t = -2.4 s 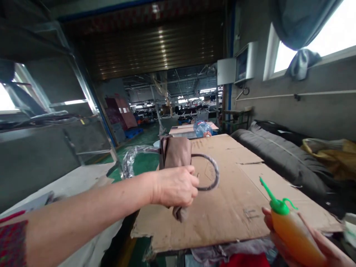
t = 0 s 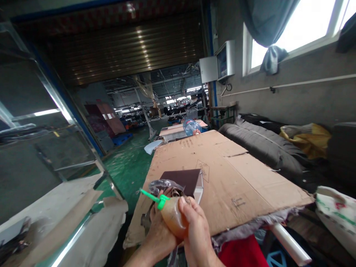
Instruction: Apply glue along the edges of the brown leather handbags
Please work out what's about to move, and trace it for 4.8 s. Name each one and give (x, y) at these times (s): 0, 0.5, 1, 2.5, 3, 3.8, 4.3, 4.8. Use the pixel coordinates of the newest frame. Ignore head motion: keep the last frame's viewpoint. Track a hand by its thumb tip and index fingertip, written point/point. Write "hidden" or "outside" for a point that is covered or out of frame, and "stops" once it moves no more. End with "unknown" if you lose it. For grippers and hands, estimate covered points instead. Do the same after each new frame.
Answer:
brown leather handbag: (179, 187) (173, 191) (167, 195) (162, 234) (164, 253) (166, 253) stops
glue squeeze bottle with green nozzle: (174, 217) (163, 228) (196, 219) hidden (230, 223) (223, 221) (223, 223) (220, 236)
right hand: (181, 200)/(177, 205) (170, 208)/(166, 213) (200, 202)/(197, 205) unknown

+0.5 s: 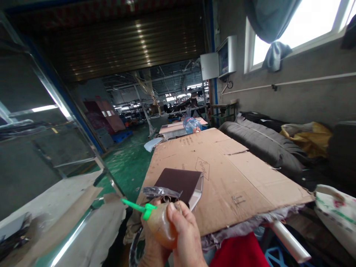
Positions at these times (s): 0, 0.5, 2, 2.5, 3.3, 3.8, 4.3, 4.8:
brown leather handbag: (173, 188) (167, 192) (162, 230) (164, 248) (166, 248) (166, 247) stops
glue squeeze bottle with green nozzle: (163, 225) (196, 216) hidden (230, 220) (223, 218) (223, 220) (220, 233) (219, 238)
right hand: (170, 205)/(166, 210) (201, 199)/(198, 202) unknown

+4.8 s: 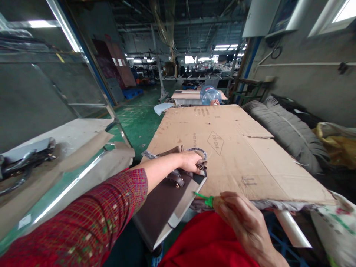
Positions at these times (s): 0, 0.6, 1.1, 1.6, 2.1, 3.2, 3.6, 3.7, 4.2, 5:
brown leather handbag: (169, 196) (169, 196) (170, 196) (170, 196) (168, 197) (159, 167) (166, 171) (168, 177) (170, 176) (171, 179)
glue squeeze bottle with green nozzle: (225, 207) (222, 211) (217, 228) (210, 241) (228, 204) (254, 207) (267, 205) (267, 208) (232, 191) (227, 186)
left hand: (203, 175)/(196, 170) (201, 175)/(197, 170) (201, 175)/(197, 169) (201, 175)/(197, 169) (201, 174)/(197, 169) (182, 138)/(176, 133) (180, 150)/(176, 146) (180, 161)/(182, 157) (194, 158)/(191, 155) (193, 161)/(188, 159)
right hand: (224, 207)/(220, 208) (221, 217)/(216, 215) (218, 229)/(211, 226) (214, 237)/(207, 234) (227, 206)/(224, 204) (259, 198)/(252, 193) (276, 191)/(256, 189) (275, 193)/(259, 192) (230, 188)/(226, 188) (224, 179)/(223, 184)

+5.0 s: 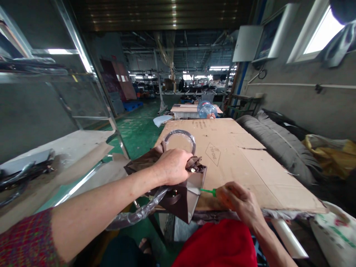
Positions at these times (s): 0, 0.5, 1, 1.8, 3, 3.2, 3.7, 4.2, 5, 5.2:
brown leather handbag: (174, 188) (174, 189) (174, 190) (174, 190) (172, 192) (168, 197) (165, 203) (165, 204) (163, 208) (161, 210)
glue squeeze bottle with green nozzle: (226, 197) (227, 197) (225, 201) (224, 203) (222, 216) (223, 212) (222, 218) (221, 222) (222, 224) (222, 225)
left hand: (194, 172)/(189, 170) (192, 172)/(189, 170) (192, 173)/(189, 171) (192, 173)/(188, 172) (182, 185)/(182, 183) (175, 194)/(180, 190) (168, 217)/(173, 212) (170, 223)/(172, 217) (160, 235)/(169, 222) (155, 242)/(167, 227)
right hand: (223, 189)/(222, 195) (222, 188)/(222, 194) (221, 191)/(221, 196) (223, 201)/(220, 203) (221, 211)/(219, 218) (221, 211)/(218, 215) (223, 218)/(219, 220) (223, 217)/(218, 219) (221, 214)/(219, 222) (220, 213)/(219, 222)

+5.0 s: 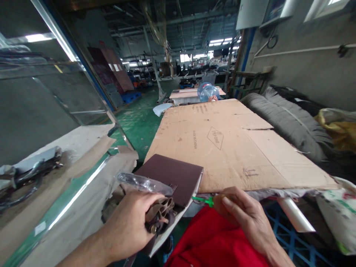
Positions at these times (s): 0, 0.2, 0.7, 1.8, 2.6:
glue squeeze bottle with green nozzle: (224, 205) (224, 207) (221, 212) (219, 222) (216, 233)
left hand: (161, 219)/(170, 207) (158, 225)/(169, 211) (153, 227)/(163, 211) (151, 226)/(158, 210) (154, 222)/(164, 207)
right hand: (223, 197)/(221, 204) (222, 196)/(221, 204) (222, 201)/(221, 209) (220, 209)/(218, 218) (217, 218)/(215, 227)

